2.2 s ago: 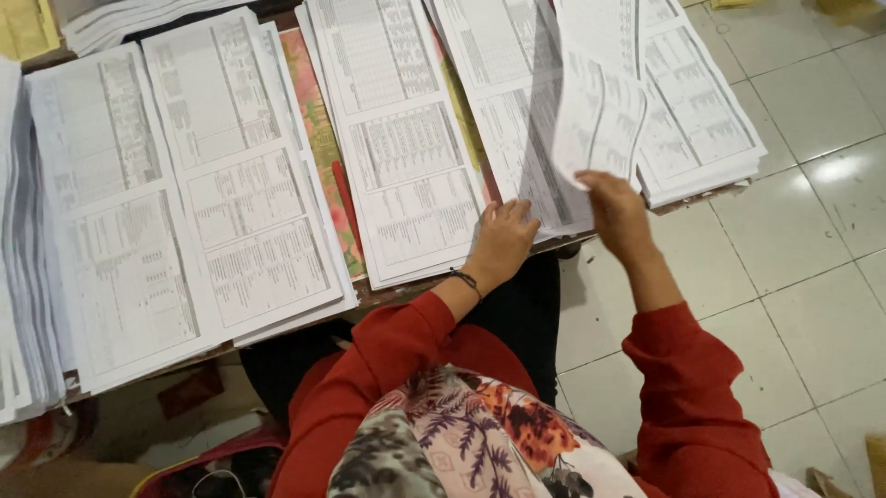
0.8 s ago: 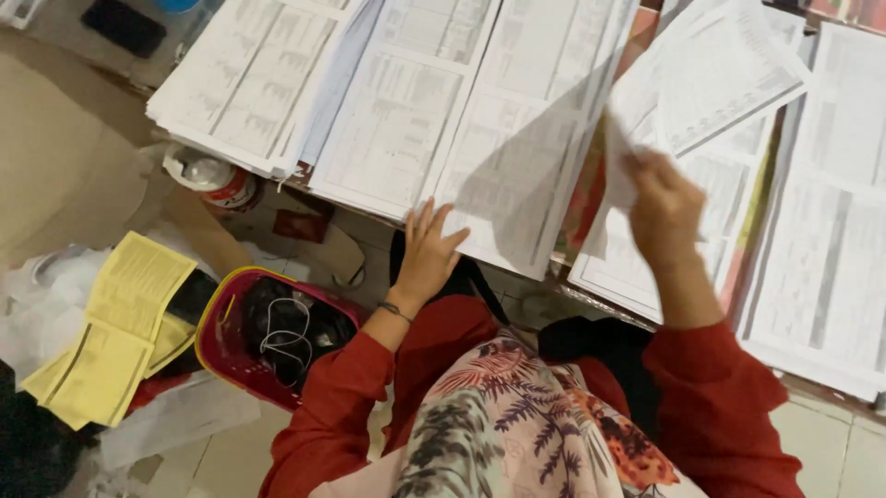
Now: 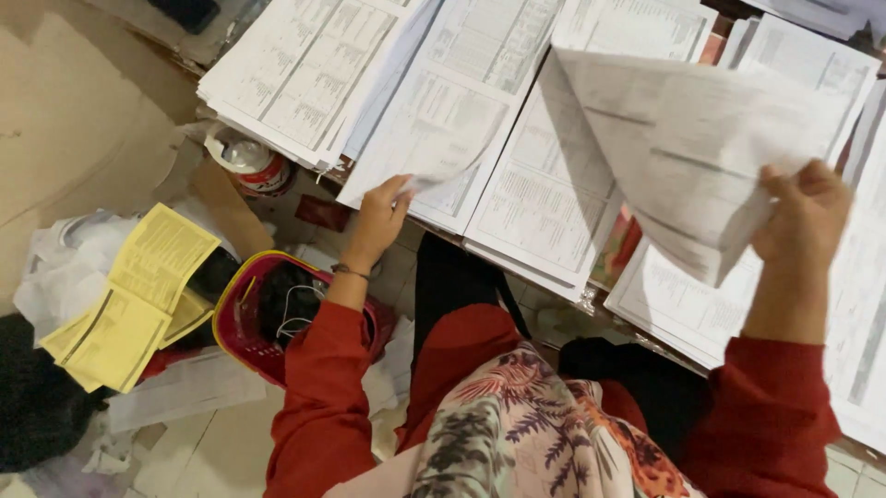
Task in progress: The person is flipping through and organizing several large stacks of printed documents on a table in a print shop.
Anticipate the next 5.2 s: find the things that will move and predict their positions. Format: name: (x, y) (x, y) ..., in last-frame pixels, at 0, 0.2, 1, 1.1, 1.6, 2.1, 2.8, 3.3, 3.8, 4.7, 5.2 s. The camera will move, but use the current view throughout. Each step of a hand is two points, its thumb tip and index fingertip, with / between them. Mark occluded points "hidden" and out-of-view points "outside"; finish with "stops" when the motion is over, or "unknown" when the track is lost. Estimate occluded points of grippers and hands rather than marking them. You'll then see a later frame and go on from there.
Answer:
set of long printed sheets: (699, 145) (672, 149) (574, 164) (568, 159) (546, 177) (565, 227) (620, 210) (596, 247) (573, 186) (373, 8) (373, 8)
left hand: (413, 199)/(420, 186) (459, 198)/(479, 188) (432, 271)/(434, 261) (436, 268)/(438, 254) (414, 258)/(411, 243) (355, 201)/(363, 187) (417, 164)/(420, 144) (430, 181)/(422, 169) (383, 172)/(393, 157) (264, 104)/(257, 96) (699, 264)/(728, 246)

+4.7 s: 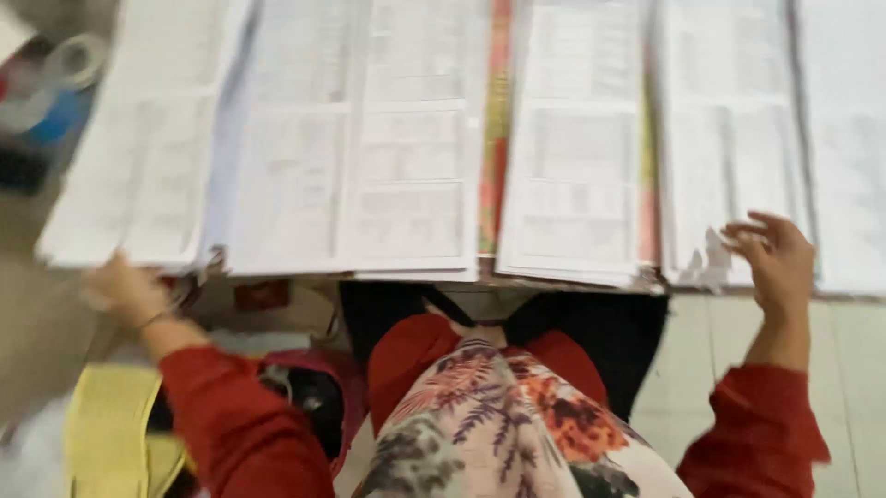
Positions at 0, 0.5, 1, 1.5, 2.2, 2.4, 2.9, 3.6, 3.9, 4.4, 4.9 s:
set of long printed sheets: (851, 125) (875, 146) (822, 133) (773, 110) (616, 87) (547, 48) (435, 131) (567, 16) (450, 20) (401, 152) (383, 161)
left hand: (123, 246)/(114, 241) (570, 208)/(583, 183) (680, 260)/(681, 258) (540, 272)/(537, 230) (442, 250)/(414, 204) (393, 273)/(396, 254) (362, 249)/(321, 202) (378, 238)/(385, 225) (410, 279)/(417, 269) (360, 296)/(370, 291) (371, 290)/(356, 271)
right hand: (742, 237)/(748, 215) outside (733, 245)/(726, 238) (820, 169)/(789, 147) (688, 105)/(687, 48) (528, 106)/(515, 110) (447, 191)/(452, 204) (645, 6)/outside (447, 97)/(405, 83) (404, 264)/(391, 262) (393, 294)/(360, 242)

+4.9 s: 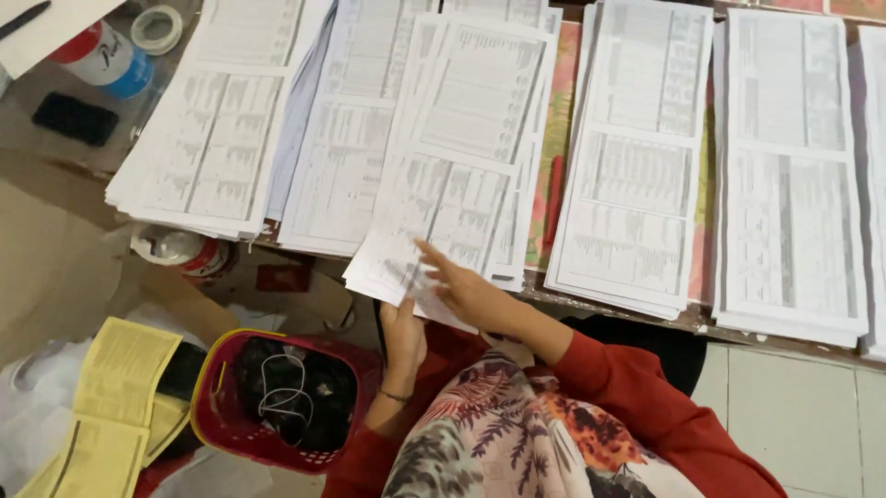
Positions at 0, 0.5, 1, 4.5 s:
set of long printed sheets: (457, 166) (430, 208) (497, 246) (543, 233)
left hand: (412, 288)/(399, 267) (268, 304)/(261, 295) (304, 257)/(307, 234) (240, 211)/(235, 187)
right hand: (441, 295)/(420, 239) (683, 173)/(666, 175) (693, 241)/(678, 211) (688, 234)/(701, 254)

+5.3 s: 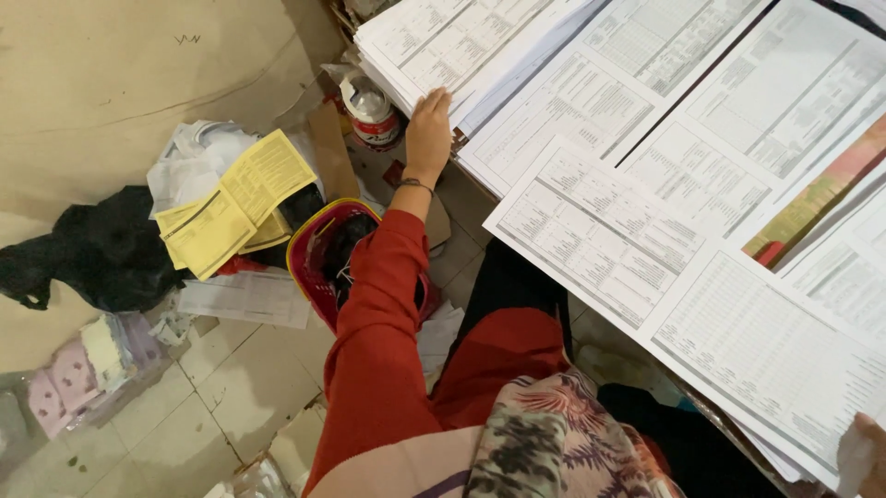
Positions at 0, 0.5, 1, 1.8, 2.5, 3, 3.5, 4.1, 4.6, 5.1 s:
set of long printed sheets: (675, 288) (671, 283) (665, 274) (477, 6) (493, 3) stops
left hand: (444, 109)/(449, 89) (474, 177)/(451, 202) (493, 203)/(504, 198) (404, 73)/(395, 66) (477, 149)/(488, 128) (747, 281)/(778, 283) outside (809, 424)/(848, 410) (711, 361)/(719, 361) (580, 275)/(599, 252)

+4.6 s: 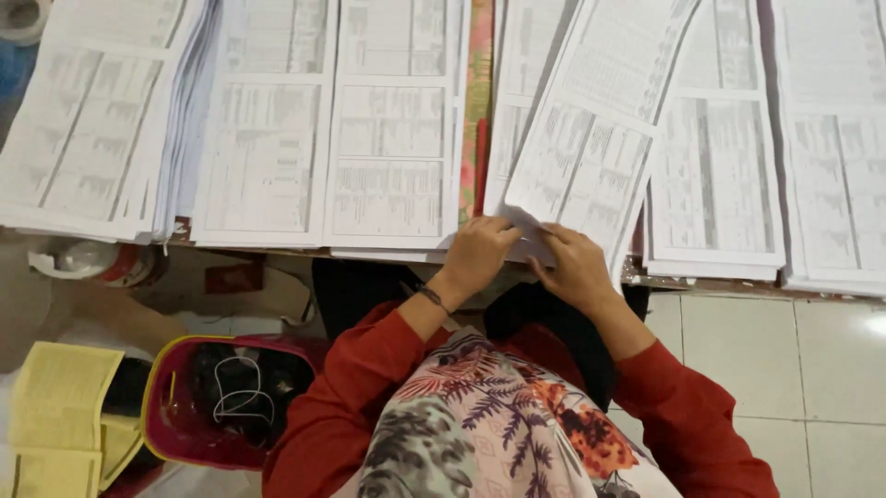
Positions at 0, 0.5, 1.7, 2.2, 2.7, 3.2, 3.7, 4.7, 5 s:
set of long printed sheets: (598, 125) (566, 50) (528, 7) (381, 119) (338, 144) (328, 165) (390, 218) (419, 164) (436, 203)
left hand: (514, 242)/(519, 237) (381, 258)/(377, 230) (353, 228)/(362, 215) (300, 308)/(244, 301) (278, 285)/(308, 262) (216, 301)/(214, 295) (182, 270)/(199, 256) (214, 169)/(208, 150) (256, 200)/(247, 198)
right hand: (545, 251)/(538, 231) (587, 100)/(558, 82) (604, 37)/(592, 3) (337, 232)/(309, 233) (302, 295)/(256, 262) (513, 154)/(516, 143) (568, 168)/(569, 166) (604, 158)/(610, 135) (597, 176)/(599, 172)

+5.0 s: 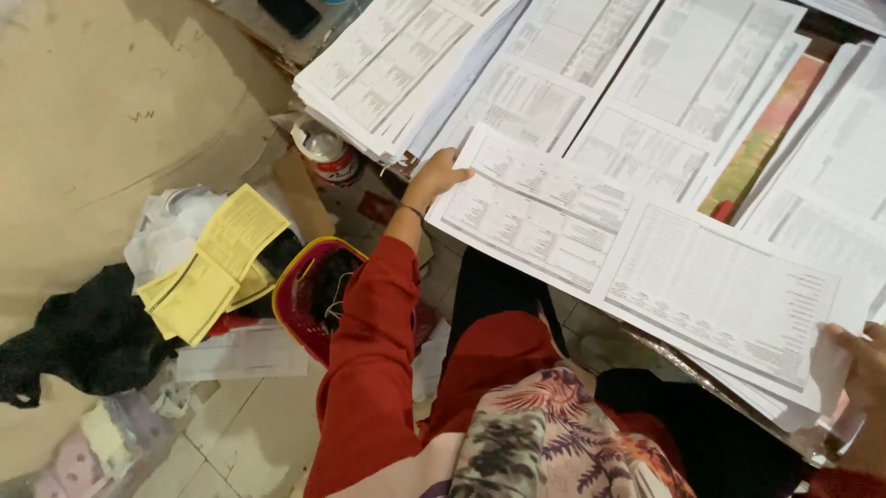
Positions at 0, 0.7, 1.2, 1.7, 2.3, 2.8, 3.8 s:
set of long printed sheets: (630, 256) (627, 247) (458, 37) (411, 24) hidden hidden (434, 28)
left hand: (474, 170)/(464, 163) (460, 178)/(478, 162) (348, 123)/(347, 108) (352, 120)/(349, 101) (526, 162)/(549, 138) (827, 470)/outside (669, 338)/(683, 334)

